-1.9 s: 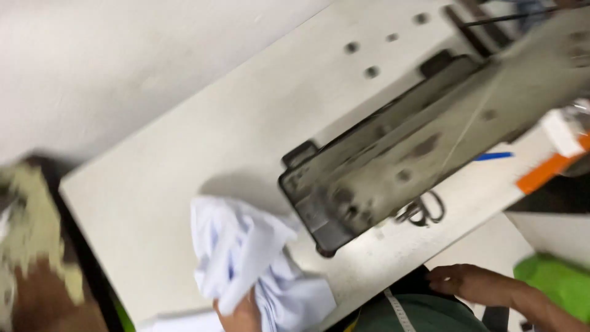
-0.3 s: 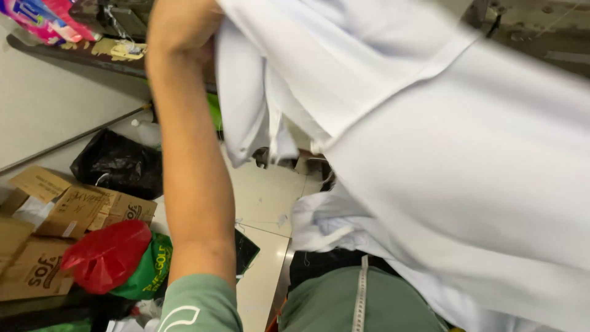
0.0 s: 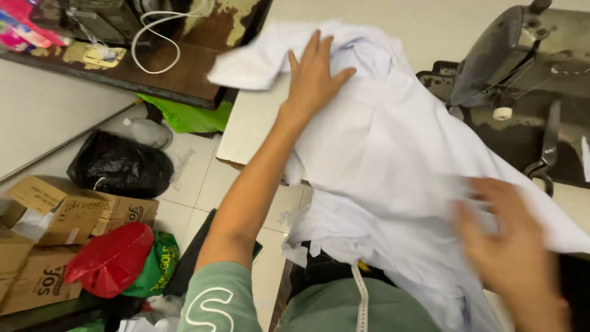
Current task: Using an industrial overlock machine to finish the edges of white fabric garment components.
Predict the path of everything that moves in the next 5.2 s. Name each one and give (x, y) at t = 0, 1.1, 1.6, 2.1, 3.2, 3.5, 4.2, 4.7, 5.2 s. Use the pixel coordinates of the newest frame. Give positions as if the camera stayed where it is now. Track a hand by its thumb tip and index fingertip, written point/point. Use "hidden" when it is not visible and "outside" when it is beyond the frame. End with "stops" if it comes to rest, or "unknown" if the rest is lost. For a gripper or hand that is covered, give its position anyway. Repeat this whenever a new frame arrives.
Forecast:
white shirt garment: (378, 148) (397, 147) (391, 149) (404, 163) (427, 175) (424, 173) (411, 168) (400, 164) (411, 154)
right hand: (460, 209)/(469, 184) (535, 188)/(543, 195) (373, 165)/(379, 135) (402, 179)/(397, 170) (393, 201)/(405, 151) (390, 201)/(404, 148) (382, 203)/(397, 149) (378, 206)/(393, 150) (431, 165)/(442, 137)

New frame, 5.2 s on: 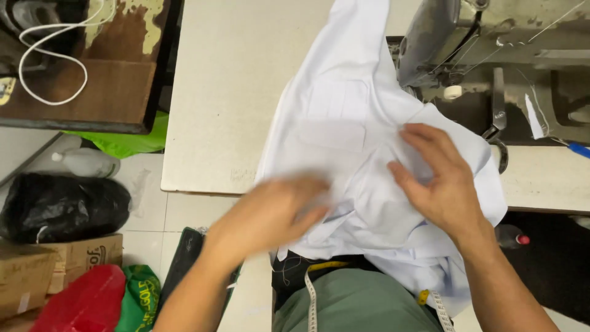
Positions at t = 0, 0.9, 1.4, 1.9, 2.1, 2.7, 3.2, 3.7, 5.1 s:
white shirt garment: (369, 161) (344, 159) (354, 159) (360, 149) (360, 149) (343, 157) (393, 153) (399, 149) (398, 136)
black-handled metal scissors: (498, 124) (498, 124) (500, 117) (527, 129) (527, 129) (527, 129) hidden hidden hidden
blue seam ripper: (577, 148) (577, 148) (577, 148) outside outside hidden hidden hidden hidden
left hand: (327, 208)/(331, 187) (387, 151)/(391, 120) (384, 145)/(379, 131) (381, 146)/(378, 130) (380, 145)/(375, 130) (377, 130)/(373, 124) (398, 129)/(402, 107) (391, 148)/(395, 126) (393, 135)/(392, 110)
right hand: (391, 171)/(397, 139) (405, 157)/(420, 127) (501, 123)/(516, 108) outside outside (429, 227)/(438, 222) (449, 158)/(449, 139) (397, 168)/(406, 126) (403, 141)/(405, 116)

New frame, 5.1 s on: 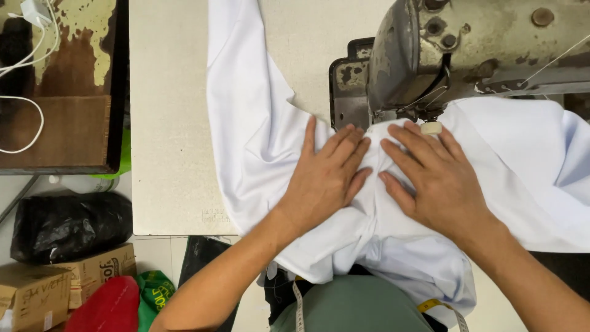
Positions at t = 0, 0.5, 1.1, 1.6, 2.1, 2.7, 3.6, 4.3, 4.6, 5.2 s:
white shirt garment: (378, 171) (373, 163) (378, 162) (379, 165) (382, 170) (396, 188) (415, 181) (407, 179) (405, 173) (396, 166)
left hand: (371, 170)/(368, 140) (369, 147)/(362, 116) (367, 155)/(373, 130) (366, 152)/(373, 128) (360, 160)/(365, 133) (351, 257)/(334, 231) (339, 190)/(345, 184) (379, 178)/(378, 141) (361, 176)/(357, 147) (376, 189)/(376, 154)
right hand: (384, 175)/(384, 145) (382, 153)/(382, 121) (396, 118)/(411, 134) (416, 122)/(434, 126) (456, 172)/(451, 155) (400, 200)/(394, 170) (384, 213)/(387, 159) (388, 222)/(382, 177) (386, 220)/(379, 175) (391, 212)/(379, 168)

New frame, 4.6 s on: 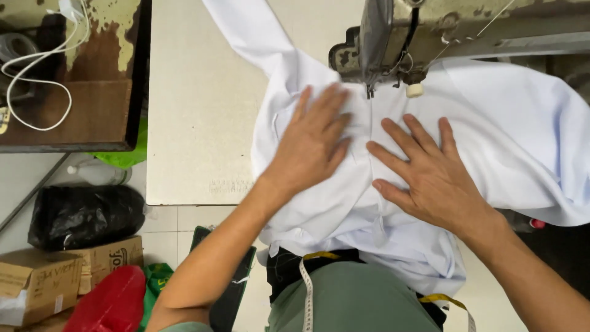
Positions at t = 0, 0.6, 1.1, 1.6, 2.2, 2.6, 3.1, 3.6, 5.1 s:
white shirt garment: (392, 143) (385, 139) (384, 133) (387, 134) (398, 139) (418, 138) (402, 134) (396, 134) (388, 126)
left hand: (353, 146)/(350, 122) (367, 160)/(367, 128) (366, 143)/(365, 110) (365, 150)/(366, 126) (302, 140)/(304, 146) (366, 109)/(362, 112) (296, 140)/(296, 121) (362, 157)/(371, 126) (356, 152)/(365, 125)
right hand: (375, 187)/(370, 147) (381, 181)/(369, 141) (378, 163)/(369, 120) (378, 172)/(370, 135) (379, 162)/(380, 127) (376, 169)/(375, 134) (381, 175)/(373, 143) (382, 175)/(371, 143) (386, 164)/(371, 134)

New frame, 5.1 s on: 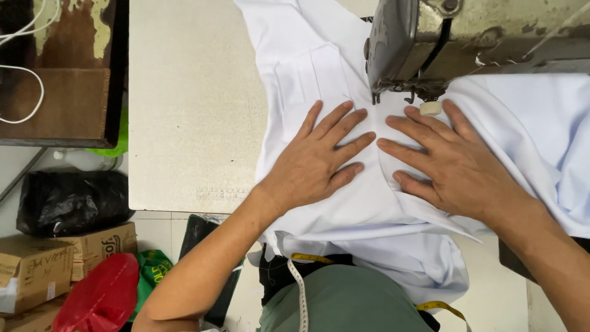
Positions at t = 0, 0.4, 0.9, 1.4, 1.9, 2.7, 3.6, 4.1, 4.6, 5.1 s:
white shirt garment: (401, 138) (399, 136) (405, 140) (399, 137) (391, 141) (425, 155) (416, 148) (411, 143) (404, 134) (403, 130)
left hand: (362, 167)/(374, 136) (362, 152)/(375, 122) (370, 181)/(378, 143) (368, 178)/(378, 139) (372, 189)/(373, 151) (355, 179)/(333, 145) (300, 162)/(287, 136) (368, 178)/(379, 142) (368, 174)/(380, 144) (368, 159)/(382, 128)
right hand: (395, 180)/(380, 146) (394, 168)/(380, 131) (396, 183)/(378, 149) (401, 177)/(385, 144) (398, 181)/(383, 152) (404, 179)/(392, 152) (398, 205)/(377, 169) (407, 196)/(378, 165) (414, 184)/(380, 160) (400, 181)/(380, 144)

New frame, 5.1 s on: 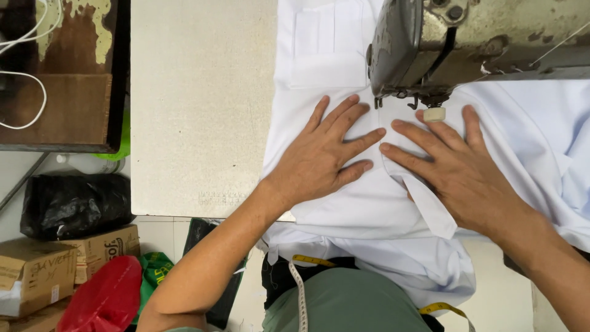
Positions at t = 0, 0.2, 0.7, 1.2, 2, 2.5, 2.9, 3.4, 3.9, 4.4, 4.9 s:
white shirt garment: (406, 134) (405, 134) (408, 137) (426, 151) (435, 148) (432, 146) (420, 150) (422, 150) (414, 147) stops
left hand: (371, 164)/(385, 132) (371, 158)/(385, 126) (346, 155)/(334, 117) (301, 167)/(304, 182) (369, 167)/(371, 152) (370, 160)/(361, 150) (296, 186)/(287, 159) (379, 172)/(385, 139) (379, 176)/(388, 144) (377, 165)/(388, 131) (373, 160)/(388, 122)
right hand: (403, 185)/(383, 149) (411, 177)/(385, 141) (403, 179)/(387, 134) (407, 173)/(419, 167) (415, 161)/(402, 155) (411, 164)/(395, 156) (411, 168)/(381, 155) (412, 171)/(393, 133) (410, 169)/(396, 132) (409, 160)/(398, 120) (410, 158)/(404, 115)

